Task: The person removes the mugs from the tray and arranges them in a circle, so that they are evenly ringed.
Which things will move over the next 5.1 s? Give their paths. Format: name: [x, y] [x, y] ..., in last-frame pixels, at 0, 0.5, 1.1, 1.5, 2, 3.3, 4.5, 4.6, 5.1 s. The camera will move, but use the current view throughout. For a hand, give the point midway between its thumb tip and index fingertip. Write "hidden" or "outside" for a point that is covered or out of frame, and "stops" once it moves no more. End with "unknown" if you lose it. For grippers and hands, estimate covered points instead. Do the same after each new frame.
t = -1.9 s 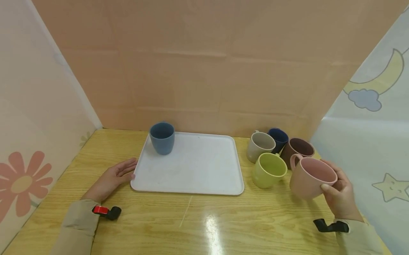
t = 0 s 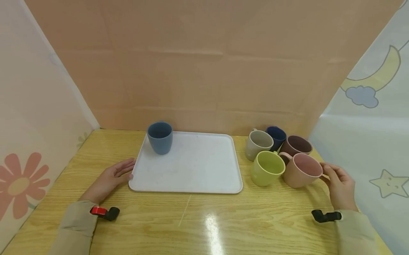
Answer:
light blue mug: [160, 138] [160, 138] [160, 138] [160, 138] [160, 138] [160, 138] [190, 151] [196, 155] [212, 168]
right hand: [329, 166] [312, 151] [237, 144] [196, 145] [176, 137] [162, 133] [194, 145] [200, 149] [218, 165]

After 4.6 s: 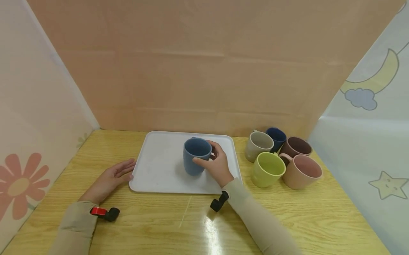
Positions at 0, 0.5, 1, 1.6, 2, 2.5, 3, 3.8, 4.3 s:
light blue mug: [197, 156] [213, 169] [244, 176] [280, 193] [303, 196] [300, 194] [291, 191] [286, 187] [288, 186]
right hand: [201, 150] [219, 165] [251, 174] [292, 190] [315, 194] [314, 194] [304, 192] [298, 187] [300, 186]

